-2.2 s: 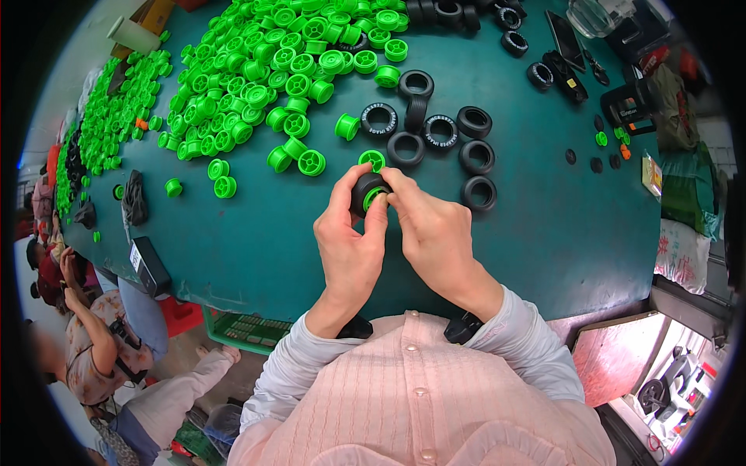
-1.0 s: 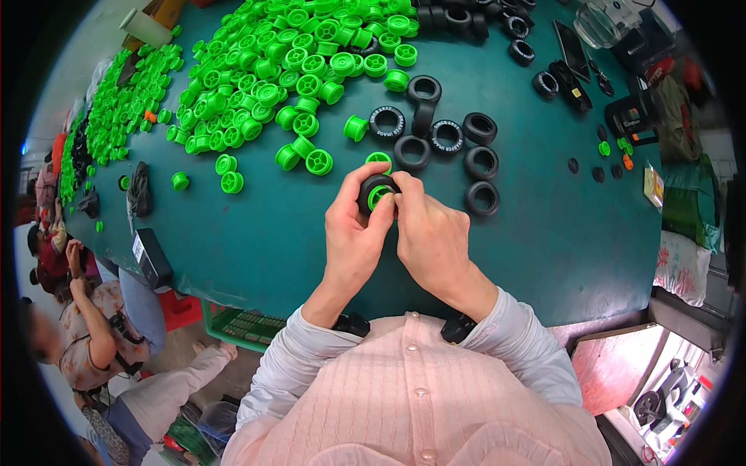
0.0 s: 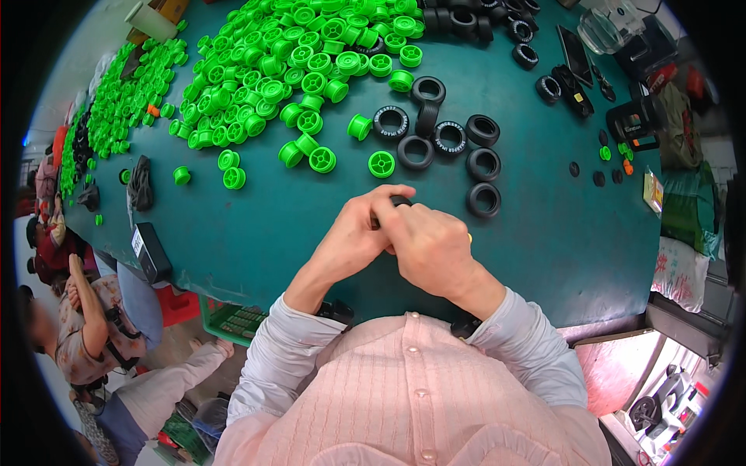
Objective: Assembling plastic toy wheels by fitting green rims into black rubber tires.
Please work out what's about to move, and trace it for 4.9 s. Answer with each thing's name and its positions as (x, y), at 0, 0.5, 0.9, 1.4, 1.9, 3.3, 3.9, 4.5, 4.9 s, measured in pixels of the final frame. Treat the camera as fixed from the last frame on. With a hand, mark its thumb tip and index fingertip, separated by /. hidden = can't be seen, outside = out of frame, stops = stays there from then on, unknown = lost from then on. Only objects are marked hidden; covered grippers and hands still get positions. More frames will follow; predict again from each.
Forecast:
small yellow-handled pry tool: (469, 239) hidden hidden hidden hidden (410, 197) (448, 212) (444, 202) (448, 210)
left hand: (405, 222)/(410, 192) (394, 203)/(388, 173) (414, 221)/(416, 189) (395, 202)/(389, 173) (400, 212)/(405, 184) (406, 204)/(400, 170) (399, 194)/(405, 185) (389, 195)/(397, 181) (399, 201)/(403, 177)
right hand: (394, 233)/(382, 201) (406, 207)/(404, 186) (395, 216)/(395, 189) (407, 206)/(409, 186) (403, 213)/(404, 184) (415, 213)/(418, 181) (412, 202)/(419, 183) (412, 199)/(413, 187) (415, 196)/(415, 195)

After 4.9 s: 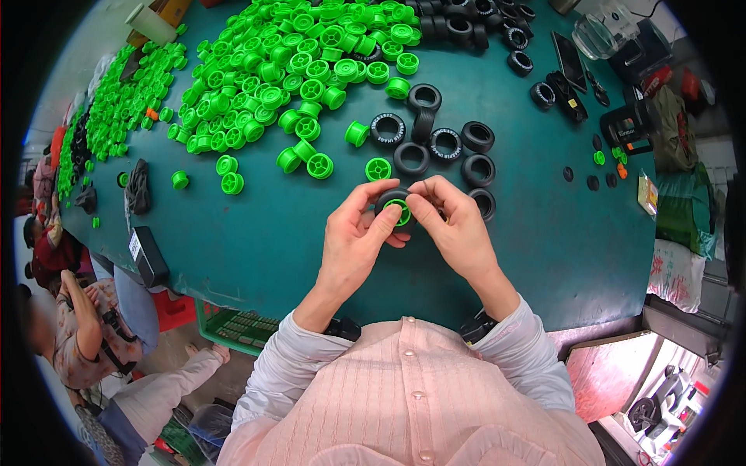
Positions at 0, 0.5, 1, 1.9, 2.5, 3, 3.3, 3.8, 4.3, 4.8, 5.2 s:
black tire with green rim fitted: (395, 210) (394, 209) (399, 210) (394, 211) (407, 203) (392, 212) (397, 217) (402, 209) (392, 209) (391, 223) (239, 249)
small yellow-handled pry tool: (443, 214) (438, 224) (443, 224) hidden hidden hidden (447, 260) (448, 235) (442, 224) (437, 240) hidden
left hand: (394, 205)/(399, 182) (386, 186)/(397, 176) (386, 197)/(398, 182) (387, 208)/(391, 193) (394, 192)/(404, 190) (382, 196)/(391, 186) (380, 199)/(403, 194) (385, 210)/(396, 191) (394, 230)/(380, 182) (386, 220)/(389, 202) (234, 246)/(227, 234)
right hand: (410, 200)/(411, 200) (400, 217)/(404, 192) (406, 211)/(411, 194) (401, 208)/(401, 205) (396, 194)/(406, 200) (390, 201)/(389, 209) (429, 195)/(407, 208) (409, 233)/(411, 199) (409, 217)/(406, 200) (399, 235)/(409, 216) (377, 190)/(387, 159)

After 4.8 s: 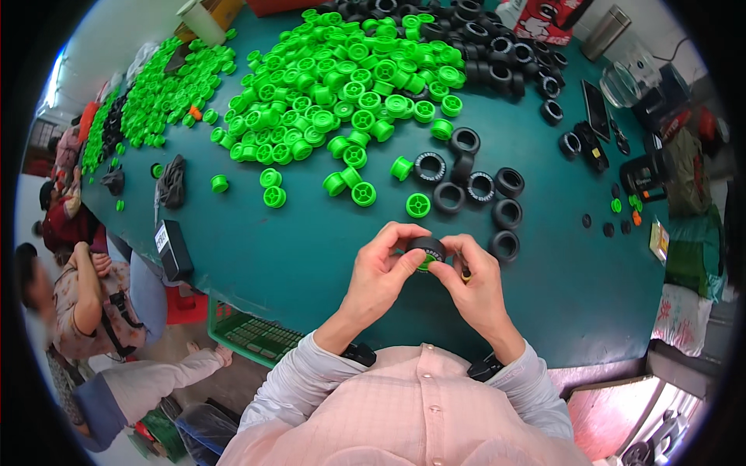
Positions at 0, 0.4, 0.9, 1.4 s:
black tire with green rim fitted: (425, 254) (272, 260) stops
green plastic rim: (417, 205) (419, 204) (468, 266) (476, 267)
black rubber tire: (449, 197) (449, 197) (449, 199) (447, 221)
left hand: (421, 251)/(425, 235) (267, 256)/(261, 243) (443, 221)/(454, 188) (441, 234)/(449, 196)
right hand: (431, 266)/(441, 250) (414, 222)/(426, 194) (458, 274)/(474, 256) (463, 281)/(480, 259)

